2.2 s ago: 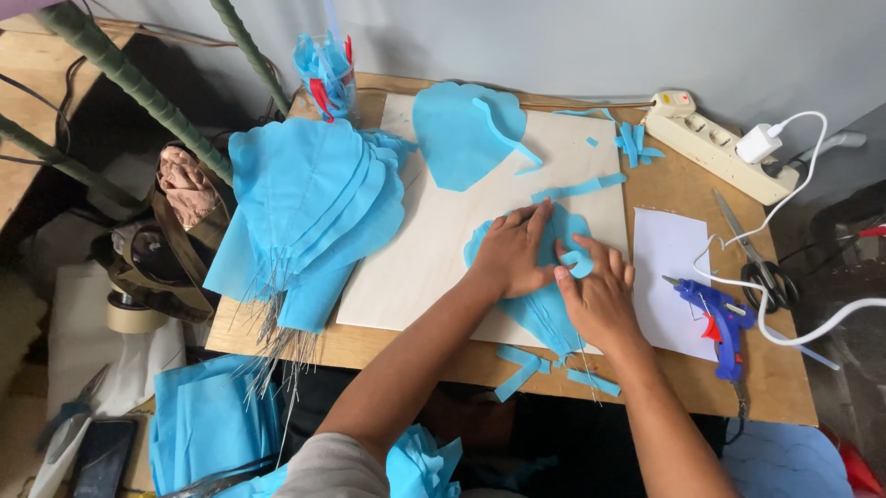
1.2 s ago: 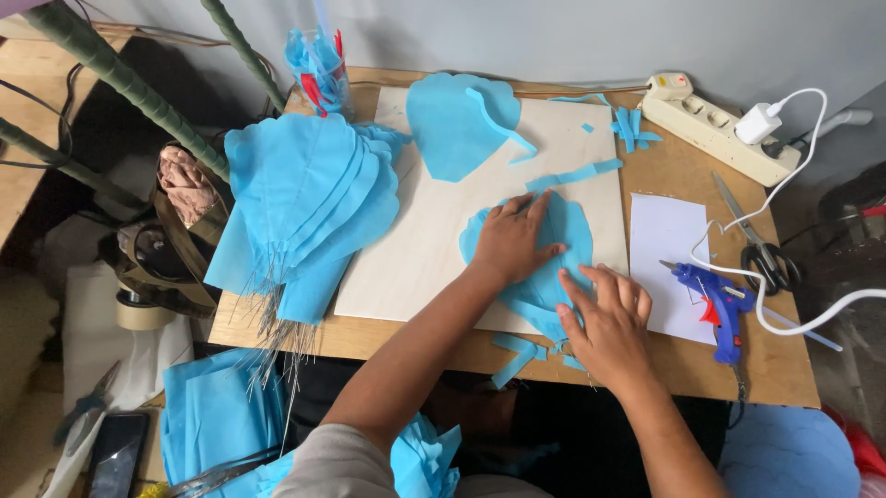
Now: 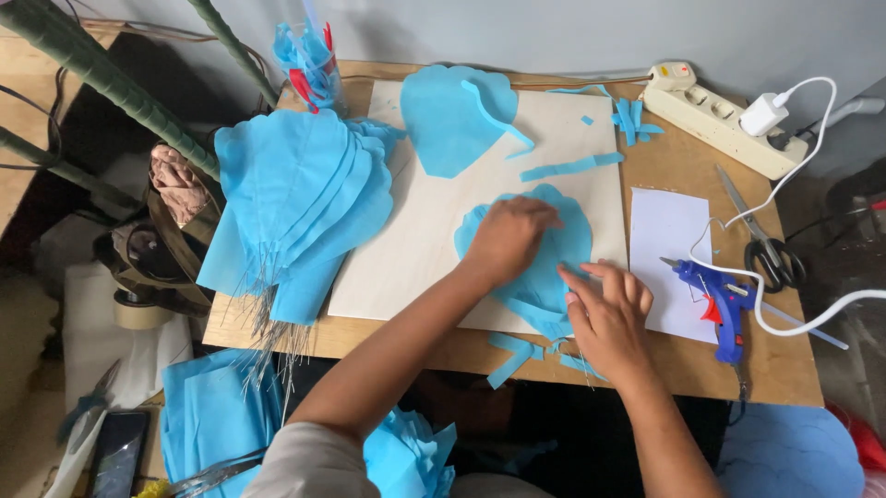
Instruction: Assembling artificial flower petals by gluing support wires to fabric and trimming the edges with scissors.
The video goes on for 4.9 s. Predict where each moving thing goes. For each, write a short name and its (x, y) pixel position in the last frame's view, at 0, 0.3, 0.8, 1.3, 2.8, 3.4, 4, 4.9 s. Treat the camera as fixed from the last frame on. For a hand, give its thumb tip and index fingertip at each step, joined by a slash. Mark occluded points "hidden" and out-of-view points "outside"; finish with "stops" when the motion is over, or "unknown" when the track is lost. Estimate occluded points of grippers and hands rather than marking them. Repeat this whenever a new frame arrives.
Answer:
blue hot glue gun: (714, 290) (714, 290) (714, 290) (714, 290) (714, 290) (723, 295) (633, 298) (606, 278)
long narrow blue fabric strip: (563, 267) (563, 267) (575, 267) (542, 205) (535, 189) stops
left hand: (540, 225)/(555, 223) (537, 269)/(554, 252) (535, 271)/(547, 248) (536, 271)/(552, 263) (571, 305)/(557, 240) stops
right hand: (572, 297)/(561, 270) (580, 301)/(560, 270) (577, 281)/(591, 276) (568, 203)/(576, 183) (618, 349)/(627, 340) (727, 338)/(734, 320) (639, 321)/(637, 312) (604, 293)/(622, 295)

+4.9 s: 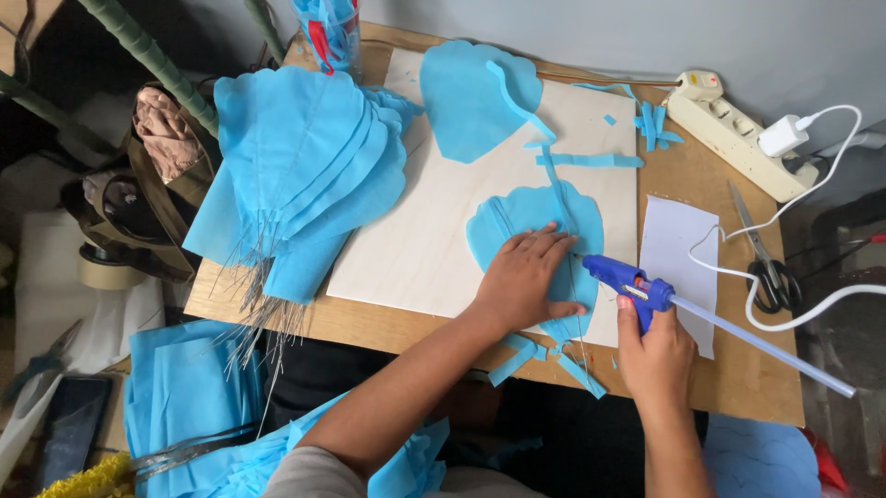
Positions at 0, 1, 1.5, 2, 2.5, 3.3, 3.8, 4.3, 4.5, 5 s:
blue hot glue gun: (631, 285) (631, 302) (633, 304) (637, 311) (633, 319) (640, 327) (638, 334) (736, 314) (727, 309) (733, 316)
right hand: (623, 299)/(639, 303) (624, 320)/(640, 311) (627, 325)/(643, 314) (630, 335)/(647, 319) (629, 341)/(647, 332) (634, 350)/(653, 336) (632, 352)/(653, 321) (739, 341)/(752, 349) (732, 332)/(745, 336) (576, 242)/(582, 230)

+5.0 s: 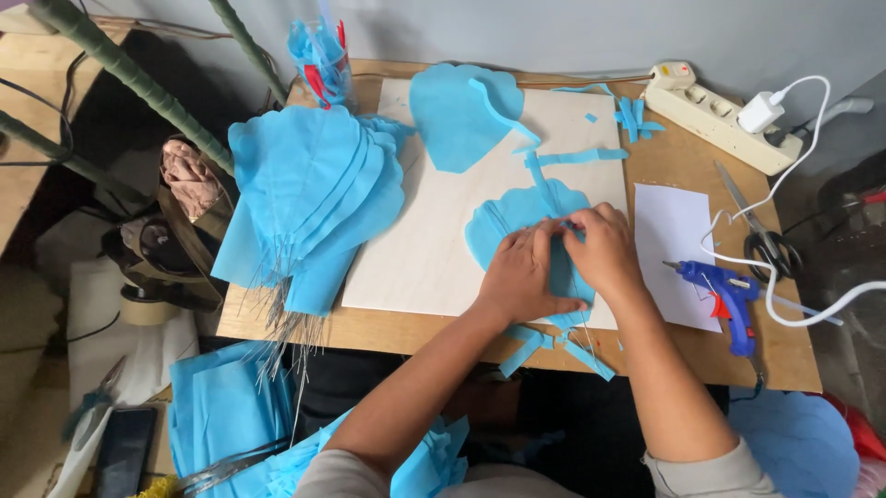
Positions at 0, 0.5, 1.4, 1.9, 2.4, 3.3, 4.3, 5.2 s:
long narrow blue fabric strip: (541, 184) (579, 271) (579, 279) (576, 276) stops
left hand: (583, 308)/(558, 224) (582, 310)/(562, 234) (583, 308)/(566, 237) (583, 302)/(566, 236) (576, 302)/(566, 238) (564, 270)/(567, 237) (575, 242)/(573, 228) (570, 249)/(570, 210)
right hand: (568, 234)/(572, 222) (588, 271)/(579, 260) (598, 318)/(583, 300) (597, 316)/(575, 297) (558, 285)/(570, 284) (554, 341)/(568, 293) (559, 334)/(573, 300) (560, 326)/(566, 301)

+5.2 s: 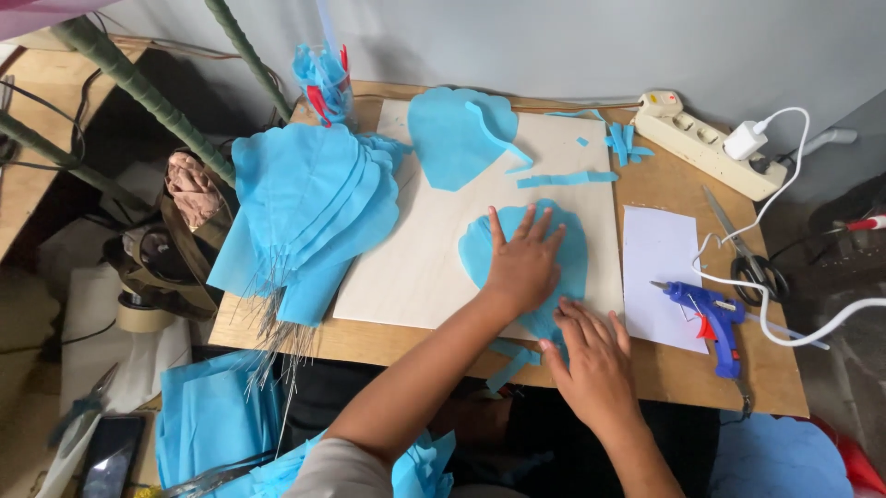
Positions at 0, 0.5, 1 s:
left hand: (557, 267)/(559, 229) (526, 337)/(538, 311) (515, 339)/(536, 314)
right hand: (545, 342)/(552, 318) (592, 319)/(575, 300) (653, 345)/(639, 336)

